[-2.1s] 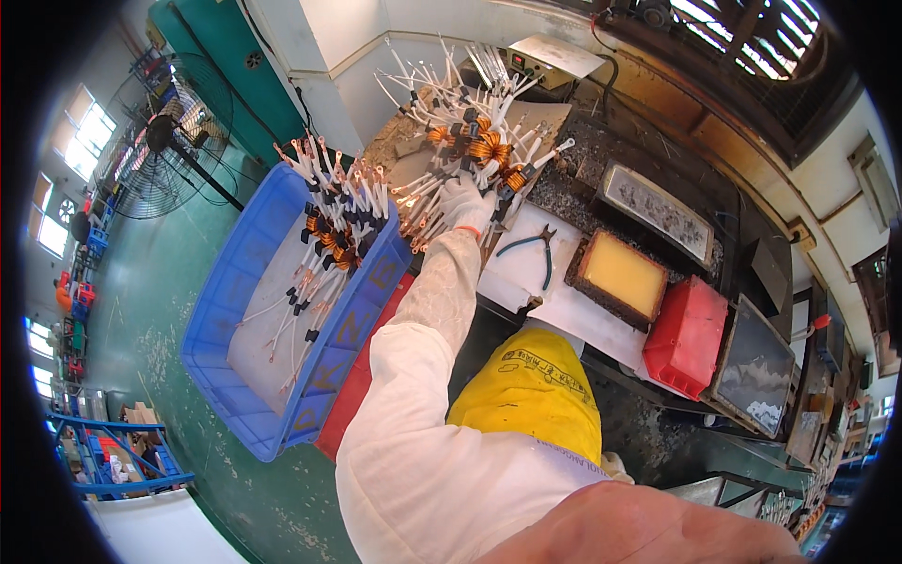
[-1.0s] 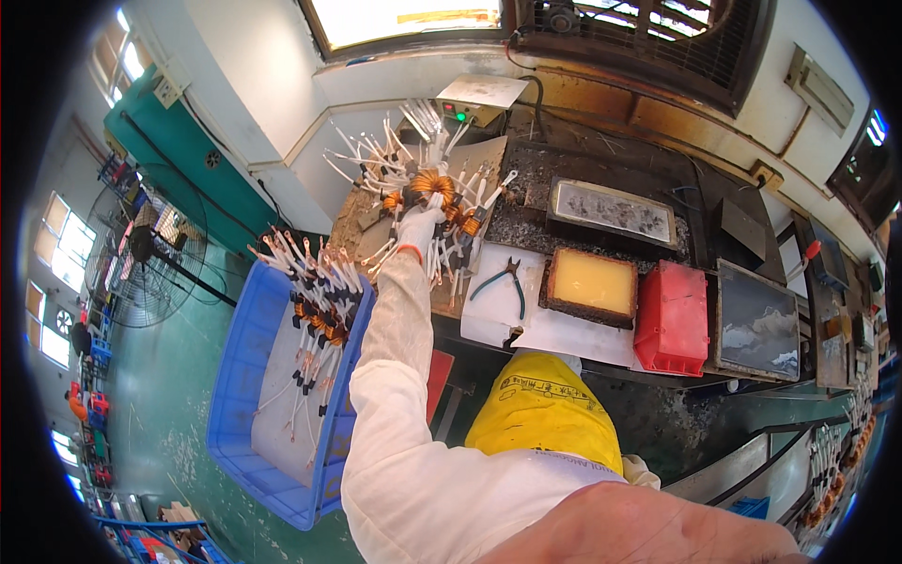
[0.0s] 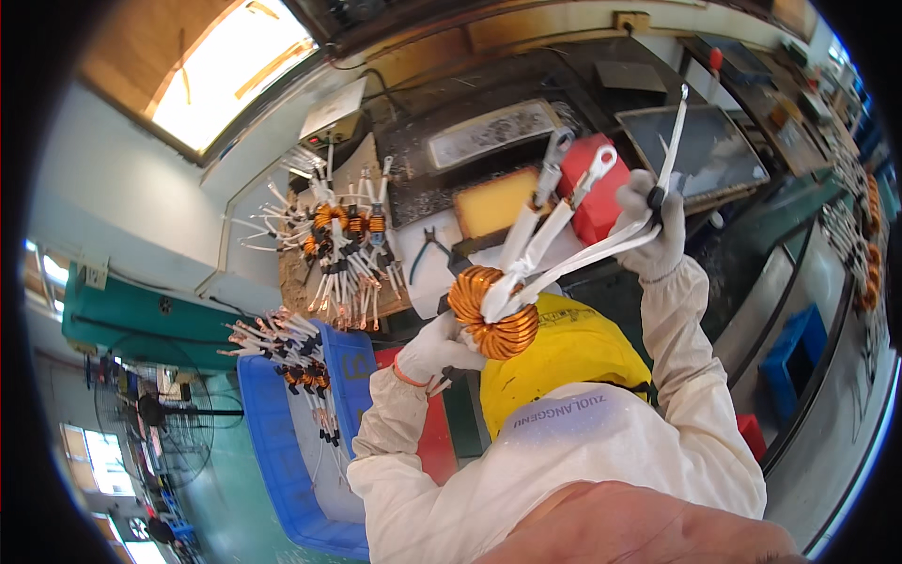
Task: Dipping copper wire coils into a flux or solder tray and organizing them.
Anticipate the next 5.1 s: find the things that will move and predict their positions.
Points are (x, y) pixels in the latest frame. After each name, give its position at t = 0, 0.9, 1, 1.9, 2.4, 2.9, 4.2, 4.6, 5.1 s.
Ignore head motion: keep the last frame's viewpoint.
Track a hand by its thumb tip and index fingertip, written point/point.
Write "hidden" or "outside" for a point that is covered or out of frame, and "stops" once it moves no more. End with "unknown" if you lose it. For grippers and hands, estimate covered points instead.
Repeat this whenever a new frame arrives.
copper toroid coil with white leads: (493, 312) (586, 293) (588, 296) (611, 322) (608, 335) stops
left hand: (482, 355)/(487, 309) (543, 282)/(546, 274) (549, 285)/(552, 275) (520, 324)/(523, 314) (515, 335)/(520, 323) (503, 326)/(511, 317) (541, 323)/(551, 319) (535, 307)/(546, 315) (503, 323)/(512, 316)
right hand: (685, 195)/(635, 185) (699, 363)/(669, 358) (705, 350)/(677, 341) (613, 336)/(614, 304) (608, 351)/(613, 322) (608, 348)/(614, 320) (610, 354)/(611, 326) stops

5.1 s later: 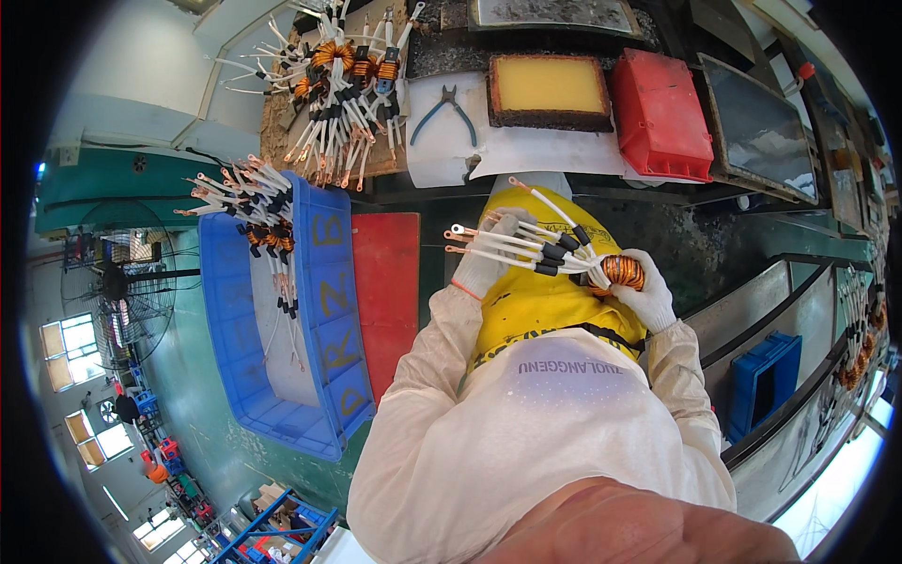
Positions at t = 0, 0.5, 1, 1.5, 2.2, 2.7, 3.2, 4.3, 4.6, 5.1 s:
copper toroid coil with white leads: (622, 274) (624, 270) (625, 271) (621, 271) (620, 268) (619, 268) (662, 229) (681, 85) stops
left hand: (512, 217)/(524, 212) (483, 235)/(497, 226) (466, 221)/(480, 219) (466, 198)/(477, 200) (452, 240)/(457, 240) (443, 234)/(460, 233) (588, 243)/(594, 232) (677, 105)/(690, 121) stops
right hand: (613, 289)/(623, 258) (617, 285)/(625, 254) (619, 284)/(627, 254) (616, 285)/(626, 253) (615, 283)/(625, 251) (613, 284)/(625, 251) (659, 246)/(671, 202) (688, 94)/(676, 55) (681, 88)/(668, 52) (681, 89)/(670, 53)

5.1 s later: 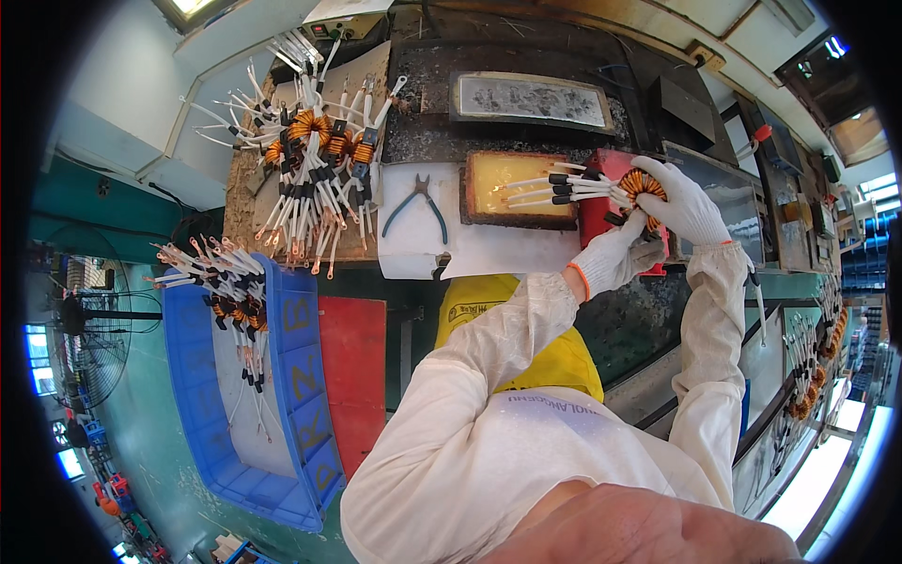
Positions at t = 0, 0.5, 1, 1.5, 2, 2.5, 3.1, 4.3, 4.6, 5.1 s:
copper toroid coil with white leads: (641, 192) (665, 188) (657, 159) (656, 151) stops
left hand: (637, 209)/(649, 222) (658, 210)/(662, 215) (646, 173)/(654, 173) (643, 163)/(653, 171) stops
right hand: (648, 199)/(642, 161) (671, 194)/(666, 157) (662, 159)/(664, 130) (660, 149)/(662, 122) (658, 146)/(660, 119) stops

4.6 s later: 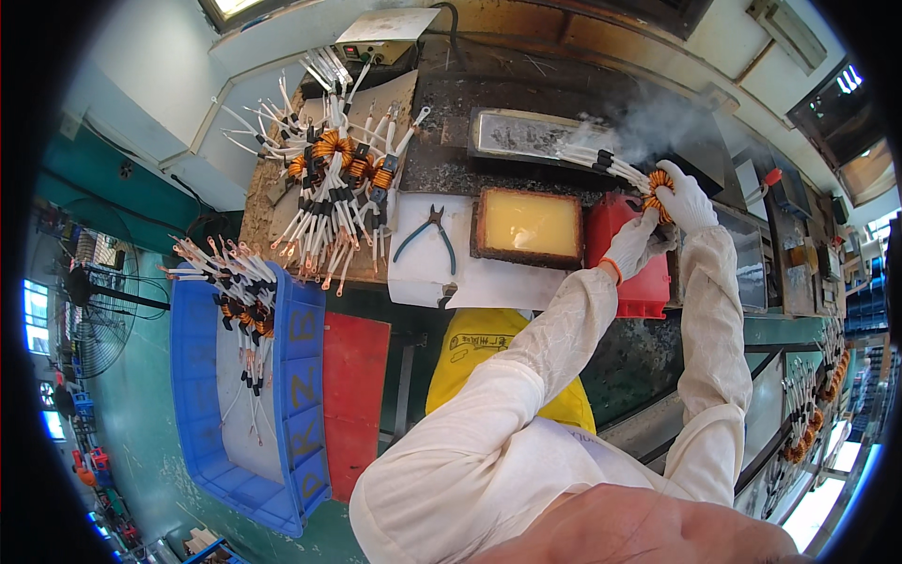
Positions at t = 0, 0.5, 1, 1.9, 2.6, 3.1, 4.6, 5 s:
copper toroid coil with white leads: (658, 195) (658, 194) (667, 202) (686, 228) (669, 260) (673, 269) (677, 258) (677, 266)
left hand: (650, 207)/(665, 219) (650, 208)/(665, 219) (658, 214)/(670, 224) (674, 242)/(668, 255) (654, 262)/(648, 255) (617, 323)/(630, 301) (635, 210)/(649, 173) (617, 318)/(636, 288)
right hand: (663, 188)/(663, 165) (663, 189)/(664, 164) (671, 196)/(675, 170) (692, 233)/(699, 206) (665, 270)/(697, 258) (662, 272)/(693, 269) (668, 264)/(693, 258) (669, 270)/(693, 266)

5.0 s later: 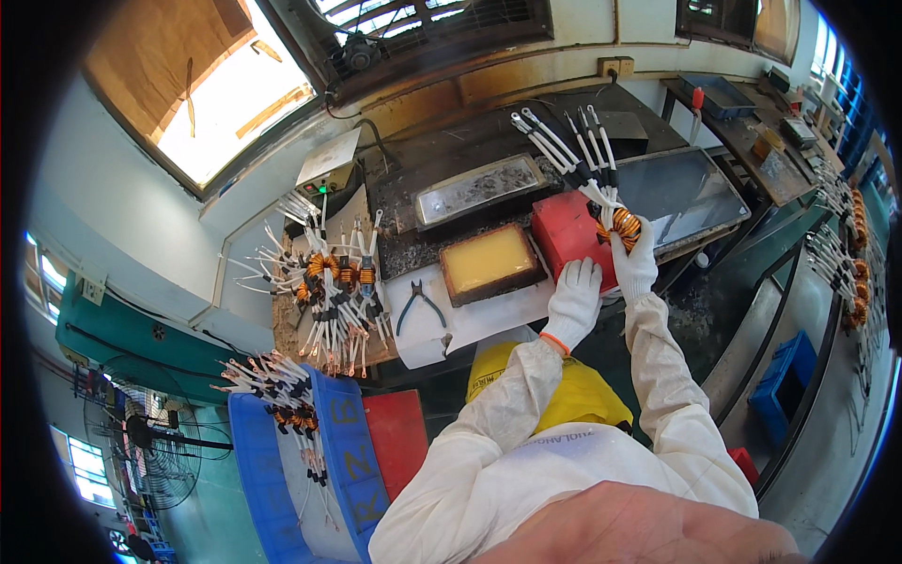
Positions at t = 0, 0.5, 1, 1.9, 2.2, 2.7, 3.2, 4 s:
copper toroid coil with white leads: (622, 227) (639, 234) (730, 275) (746, 266) (741, 253) (732, 240) (738, 181) (845, 372)
right hand: (616, 234)/(636, 217) (636, 241)/(652, 222) (742, 276)/(739, 249) (751, 268)/(753, 251) (743, 249)/(752, 235) (734, 233)/(740, 220) (745, 191)/(743, 167) (846, 381)/(856, 362)

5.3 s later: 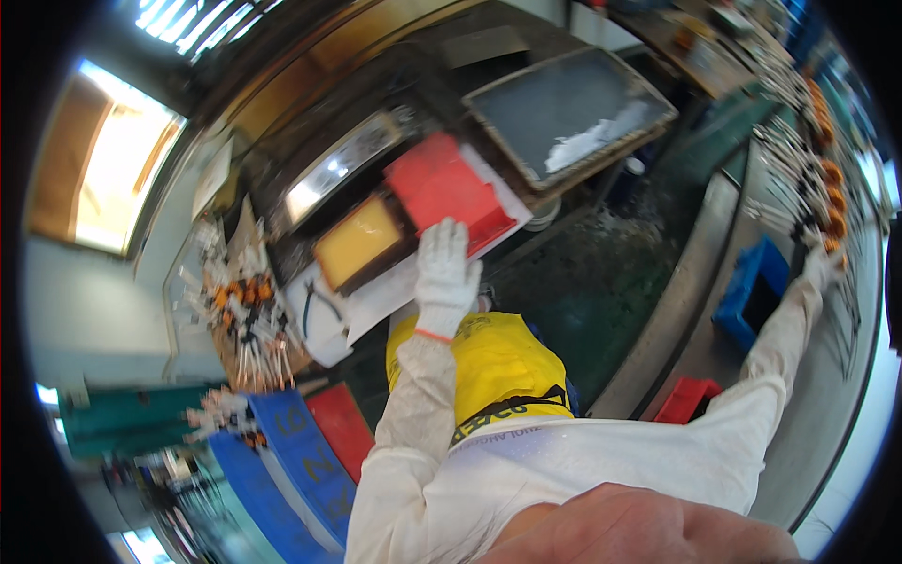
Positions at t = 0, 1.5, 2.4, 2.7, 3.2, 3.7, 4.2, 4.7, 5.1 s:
copper toroid coil with white leads: (228, 295) (228, 295) (228, 295) (231, 297) (227, 291) (243, 334) (313, 375) (386, 384) (405, 356)
left hand: (470, 266)/(457, 227) (352, 334)/(354, 326) (250, 319)/(242, 321) (250, 306)/(248, 316) (244, 300)/(247, 309) (271, 347)/(267, 343) (346, 394)/(323, 374) (393, 392)/(375, 376) (388, 355)/(374, 352)

